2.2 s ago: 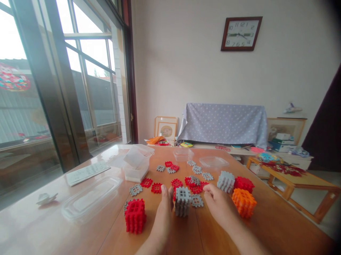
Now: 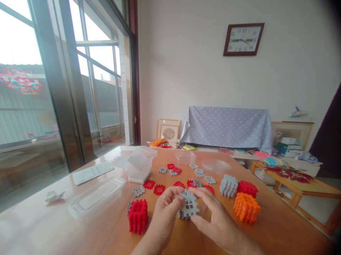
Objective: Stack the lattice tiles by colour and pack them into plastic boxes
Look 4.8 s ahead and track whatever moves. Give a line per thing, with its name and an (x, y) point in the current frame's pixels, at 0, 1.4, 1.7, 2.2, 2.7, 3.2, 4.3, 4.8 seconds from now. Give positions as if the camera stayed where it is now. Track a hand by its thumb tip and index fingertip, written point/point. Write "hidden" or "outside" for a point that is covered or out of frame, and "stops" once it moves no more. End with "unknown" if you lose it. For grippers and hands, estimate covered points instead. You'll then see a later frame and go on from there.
grey lattice tile: (189, 203) (185, 193) (185, 193) (185, 193) (185, 193) (185, 193) hidden hidden
grey lattice tile: (197, 183) (197, 183) (197, 183) (197, 183) (196, 181) (198, 176) (178, 178) (186, 183)
left hand: (184, 196)/(184, 192) (175, 189)/(176, 189) (175, 189)/(175, 189) (177, 187)/(176, 188) (178, 186)/(177, 187) (178, 184)/(176, 186) (178, 185)/(175, 187) (173, 188)/(174, 185)
right hand: (195, 217)/(189, 191) (207, 187)/(204, 182) (204, 188)/(203, 179) (199, 183)/(198, 175) (196, 185)/(197, 175) (200, 173)/(199, 169) (179, 184)/(179, 170) (188, 191)/(183, 175)

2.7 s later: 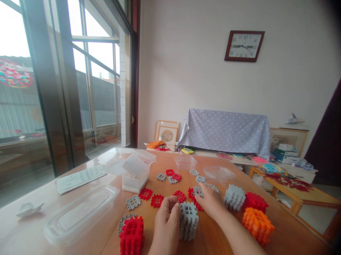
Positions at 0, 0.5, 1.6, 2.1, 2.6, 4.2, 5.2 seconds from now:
grey lattice tile: (198, 191) (202, 186) (182, 193) (191, 198) (189, 209) stops
left hand: (182, 201)/(180, 202) (182, 200)/(179, 201) (185, 205)/(179, 205) (177, 207)/(178, 201) (174, 208)/(175, 201) (177, 201)/(176, 200) (178, 201)/(176, 201)
right hand: (199, 196)/(199, 184) (204, 183)/(202, 179) (183, 201)/(183, 182) (194, 209)/(187, 187) (197, 222)/(183, 201) unknown

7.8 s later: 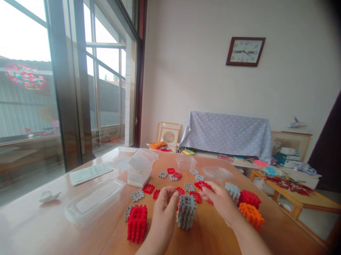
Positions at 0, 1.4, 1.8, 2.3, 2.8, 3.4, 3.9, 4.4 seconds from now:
red lattice tile: (202, 186) (191, 200) (193, 212) (161, 211) (136, 214) (137, 214) stops
left hand: (180, 191)/(178, 193) (190, 217)/(189, 189) (190, 233)/(196, 206) (155, 233)/(160, 206) (129, 233)/(133, 209) (133, 223)/(133, 204) (173, 222)/(172, 216) (177, 200)/(188, 208)
right hand: (204, 187)/(200, 185) (200, 194)/(194, 193) (199, 202)/(193, 204) (201, 198)/(192, 197) (204, 191)/(198, 192) (206, 188)/(201, 190) (201, 188)/(195, 202) (197, 191)/(189, 206)

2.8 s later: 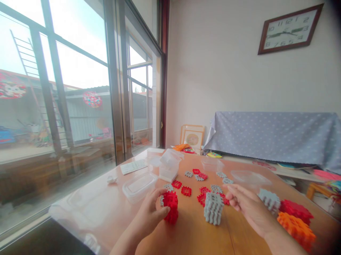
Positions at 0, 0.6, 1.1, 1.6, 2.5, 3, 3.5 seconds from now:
stack of grey lattice tiles: (213, 208) (213, 208) (213, 208) (217, 206) (239, 206) stops
left hand: (167, 209)/(168, 193) (169, 202)/(168, 189) (201, 207)/(200, 205) (204, 193)/(215, 203) (229, 189)/(239, 202) (233, 189)/(247, 200) (231, 189)/(241, 197)
right hand: (230, 187)/(225, 189) (232, 185)/(228, 188) (228, 186)/(222, 199) (223, 187)/(216, 202) (239, 189)/(237, 206) (236, 189)/(240, 208) (240, 187)/(245, 207)

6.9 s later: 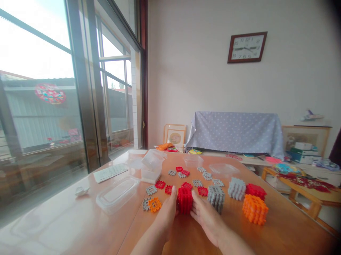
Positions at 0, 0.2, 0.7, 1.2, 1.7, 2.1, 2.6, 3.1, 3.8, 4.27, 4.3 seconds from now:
orange lattice tile: (155, 205) (155, 205) (155, 205) (157, 203) (189, 203) (213, 217) (230, 217) (244, 217) (262, 195) (259, 196) (259, 196)
right hand: (193, 190)/(186, 194) (193, 191)/(186, 194) (199, 193)/(196, 189) (196, 200)/(191, 193) (203, 211)/(196, 205) (217, 214)/(210, 212) (229, 226)/(226, 205) (246, 228)/(239, 206) (269, 202)/(258, 188) (269, 196)/(263, 187) (268, 194)/(263, 186)

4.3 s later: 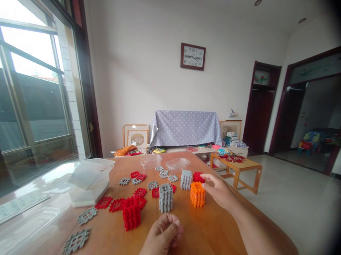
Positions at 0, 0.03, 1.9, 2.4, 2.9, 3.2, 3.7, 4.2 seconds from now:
red lattice tile: (117, 205) (117, 205) (117, 205) (118, 208) (114, 214) (113, 217) (111, 220) (122, 197)
left hand: (181, 220)/(178, 226) (182, 220)/(178, 227) (106, 217)/(112, 208) (113, 215)/(115, 214) (109, 201)/(109, 210) (107, 213)/(110, 214) (103, 229)/(108, 220) (116, 206)/(119, 194)
right hand: (204, 184)/(201, 176) (203, 182)/(200, 176) (183, 181)/(180, 181) (180, 182)/(178, 182) stops

